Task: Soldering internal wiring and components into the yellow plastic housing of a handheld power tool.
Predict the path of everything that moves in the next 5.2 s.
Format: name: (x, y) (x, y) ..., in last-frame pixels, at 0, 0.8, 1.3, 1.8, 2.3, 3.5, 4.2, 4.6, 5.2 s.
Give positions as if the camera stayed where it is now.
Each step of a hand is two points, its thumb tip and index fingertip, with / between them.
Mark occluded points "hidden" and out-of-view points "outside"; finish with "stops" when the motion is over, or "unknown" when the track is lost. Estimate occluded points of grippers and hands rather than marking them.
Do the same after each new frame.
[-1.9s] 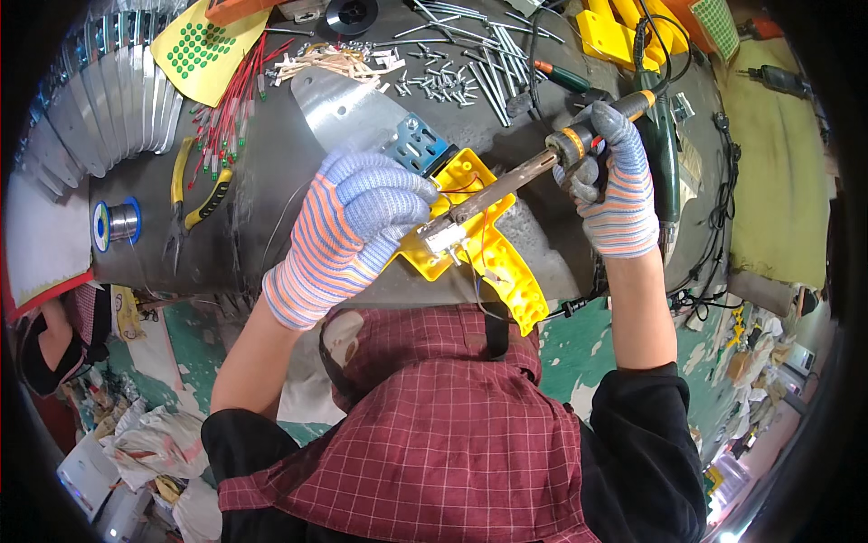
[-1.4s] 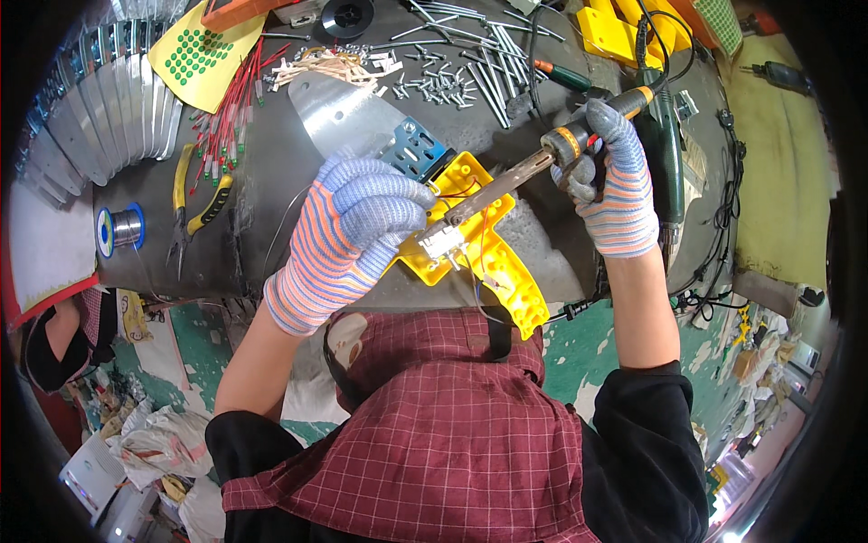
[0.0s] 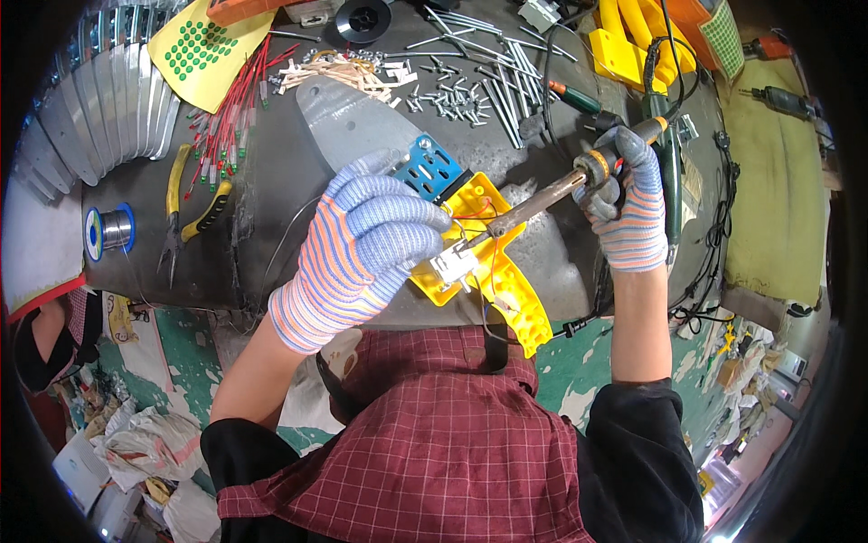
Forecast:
thin strand of solder wire: (289, 228) (292, 227) (294, 222) (292, 225) (337, 219) (423, 255) (435, 257) hidden hidden
left hand: (427, 253)/(421, 248) (431, 263)/(423, 256) (430, 255)/(420, 252) (416, 261)/(421, 248) (316, 232)/(312, 216) (396, 256)/(404, 243) (407, 264)/(422, 246) (250, 224)/(251, 209) (411, 287)/(412, 271)

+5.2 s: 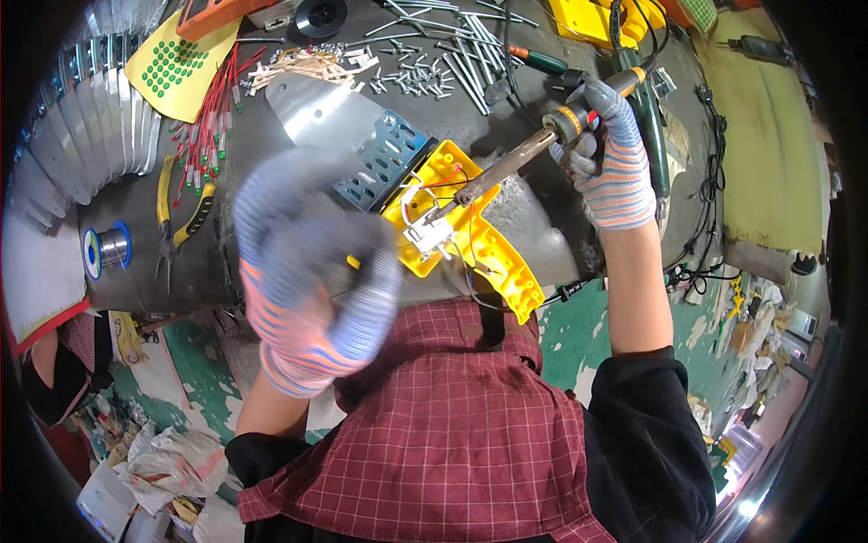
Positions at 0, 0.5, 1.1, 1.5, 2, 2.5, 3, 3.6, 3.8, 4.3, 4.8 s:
soldering iron with black and orange handle: (553, 130) (655, 127) (659, 129) (634, 60) outside outside stops
black power cord: (570, 289) (570, 289) (570, 289) (570, 289) (570, 289) (570, 289) (587, 282) (540, 119) (508, 110) (502, 201) (471, 156)
left hand: (388, 256)/(382, 236) (469, 274)/(481, 242) (466, 232)/(460, 211) (447, 231)/(444, 213) (473, 226)/(469, 203) (465, 214)/(466, 201) (454, 222)/(457, 209) (435, 147)/(437, 118) (431, 141)/(425, 123) (427, 132)/(422, 115) (430, 141)/(433, 126)
right hand: (592, 85)/(582, 98) (699, 92)/(681, 99) (704, 84)/(680, 86) (690, 62)/(661, 59) outside outside (537, 326)/(549, 304) (524, 132)/(533, 114) (513, 138)/(507, 106) (452, 211)/(457, 182) (482, 186)/(469, 171)

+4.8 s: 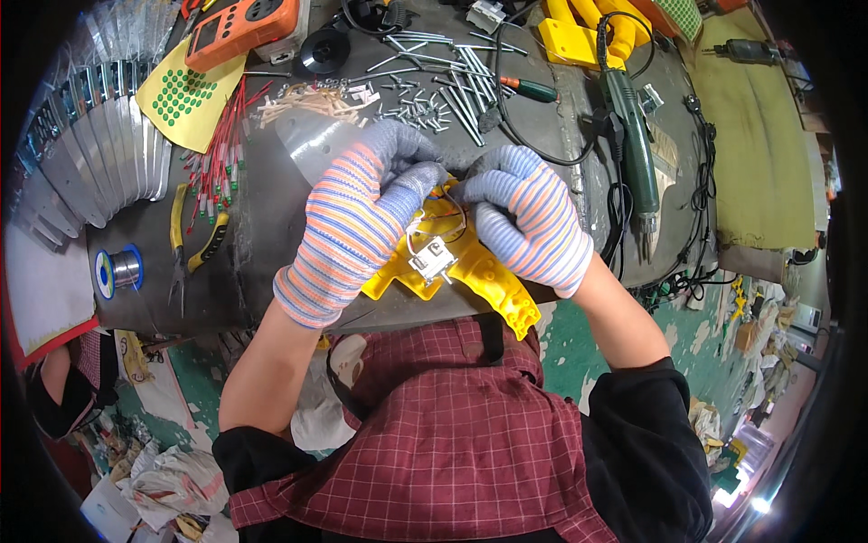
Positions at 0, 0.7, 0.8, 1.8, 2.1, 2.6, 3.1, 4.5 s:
soldering iron with black and orange handle: (395, 11) (395, 11) (395, 11) outside (597, 92) (541, 154) (541, 159) (547, 164)
black power cord: (468, 190) (475, 175) (471, 191) (541, 263) stops
left hand: (431, 173)/(433, 159) (440, 205)/(435, 182) (437, 200)/(431, 178) (424, 214)/(439, 198) (414, 227)/(427, 211) (412, 230)/(417, 222) (409, 235)/(421, 219) (405, 238)/(426, 226)
right hand: (480, 213)/(467, 199) (470, 208)/(471, 179) (466, 206)/(469, 181) outside (647, 73)/(623, 66) (583, 105)/(564, 114) (580, 109)/(562, 117) (589, 117)/(570, 123)

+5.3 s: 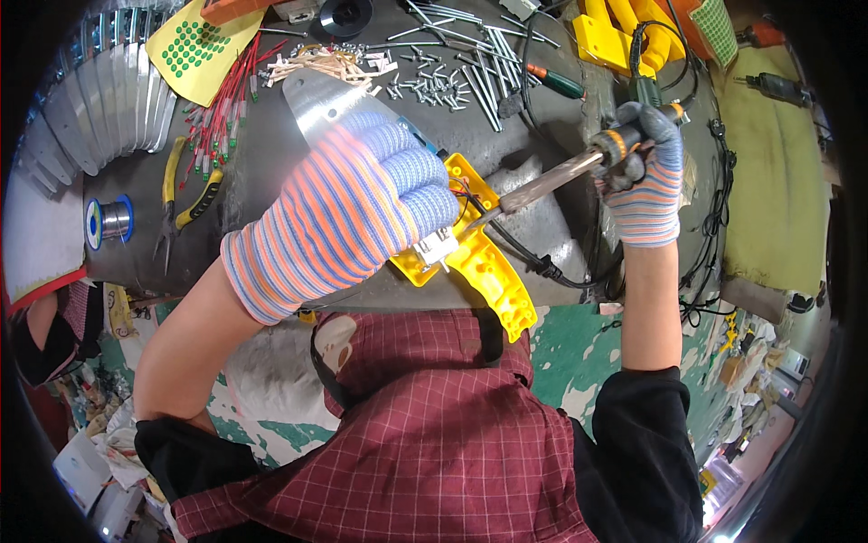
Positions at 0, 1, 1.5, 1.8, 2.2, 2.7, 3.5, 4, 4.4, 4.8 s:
soldering iron with black and orange handle: (601, 153) outside outside hidden hidden hidden hidden hidden hidden hidden
left hand: (410, 224)/(429, 206) (425, 231)/(443, 216) (417, 241)/(440, 224) (411, 242)/(442, 226) (407, 241)/(438, 226) (407, 242)/(439, 226) (439, 275)/(407, 242) (442, 270)/(424, 249) stops
right hand: (646, 105)/(628, 108) outside (532, 144)/(533, 109) (493, 261)/(499, 236) (450, 289)/(470, 253) (449, 285)/(469, 251) (412, 183)/(435, 151) (450, 213)/(460, 194) (441, 218)/(449, 199) (449, 206)/(451, 185)

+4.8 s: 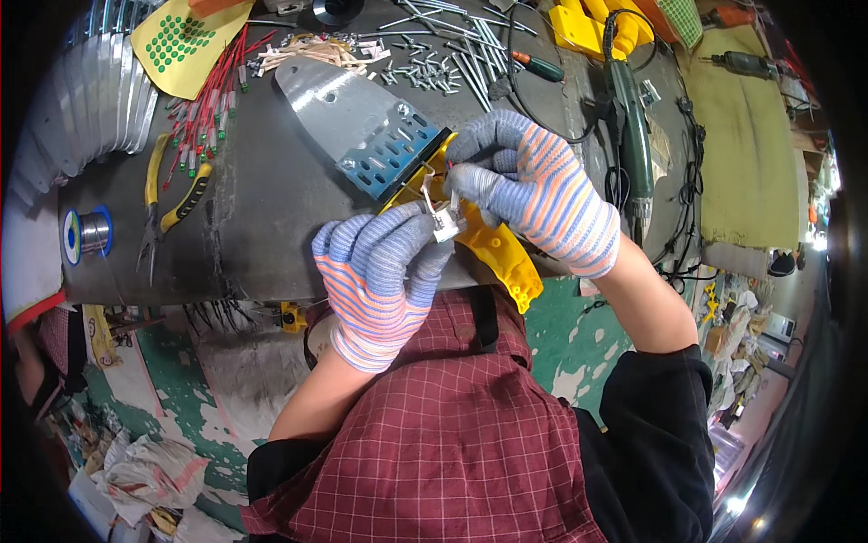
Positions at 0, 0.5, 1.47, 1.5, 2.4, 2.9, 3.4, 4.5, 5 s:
white trigger switch with wires: (446, 224) (451, 225) (445, 226) (446, 220) (443, 223) (444, 220) (441, 218) (468, 209) (451, 216)
left hand: (444, 243)/(429, 223) (443, 246)/(433, 222) (413, 234)/(404, 207) (402, 218)/(397, 188) (406, 204)/(419, 194) (402, 206)/(423, 197) (403, 253)/(400, 229) (458, 233)/(437, 212) (455, 237)/(427, 237)
right hand: (457, 180)/(455, 162) (457, 196)/(457, 183) (458, 184)/(449, 161) (461, 183)/(451, 160) (440, 184)/(440, 157) (438, 178)/(445, 155) (497, 181)/(470, 152) (450, 182)/(443, 168) (447, 193)/(444, 173)

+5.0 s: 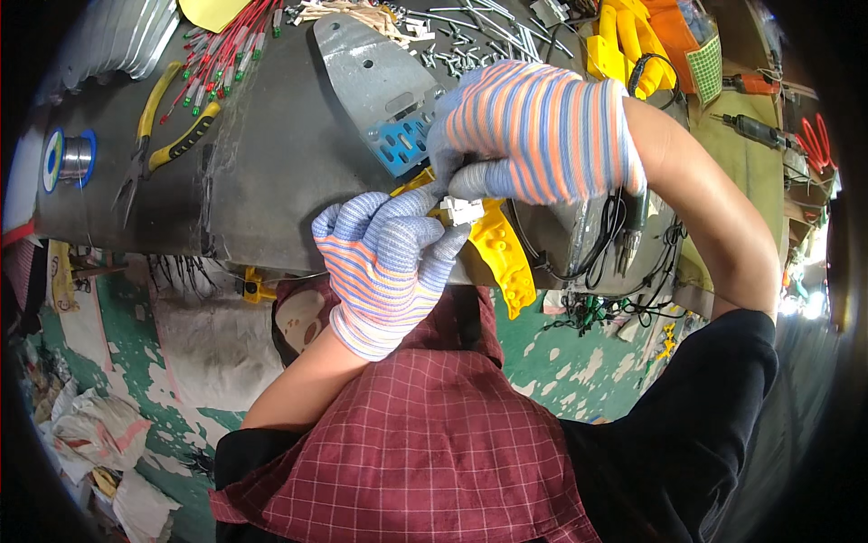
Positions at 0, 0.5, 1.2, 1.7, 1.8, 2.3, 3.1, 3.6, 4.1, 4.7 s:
yellow tool housing with metal blade: (469, 212) (469, 212) (468, 203) (460, 212) (460, 213) (454, 211) (448, 208) (442, 211) stops
white trigger switch with wires: (462, 209) (458, 209) (464, 235) (464, 235) (464, 235) (465, 237) (442, 242) (446, 230) stops
black power cord: (538, 261) (538, 261) (548, 247) (590, 263) stops
left hand: (459, 231)/(435, 226) (453, 226)/(428, 224) (377, 170)/(459, 123) (367, 275)/(397, 207) (358, 273)/(403, 219) (368, 259)/(412, 237) (373, 259)/(403, 201) (375, 261)/(405, 204) (377, 251)/(416, 193) (437, 290)/(413, 188)
right hand: (464, 185)/(464, 165) (458, 190)/(461, 168) (547, 261)/(558, 240) (558, 250)/(568, 228) (501, 272)/(525, 237) (450, 254)/(481, 222) (463, 246)/(463, 223) (452, 266)/(451, 225) (448, 265)/(455, 235) (453, 254)/(462, 209)

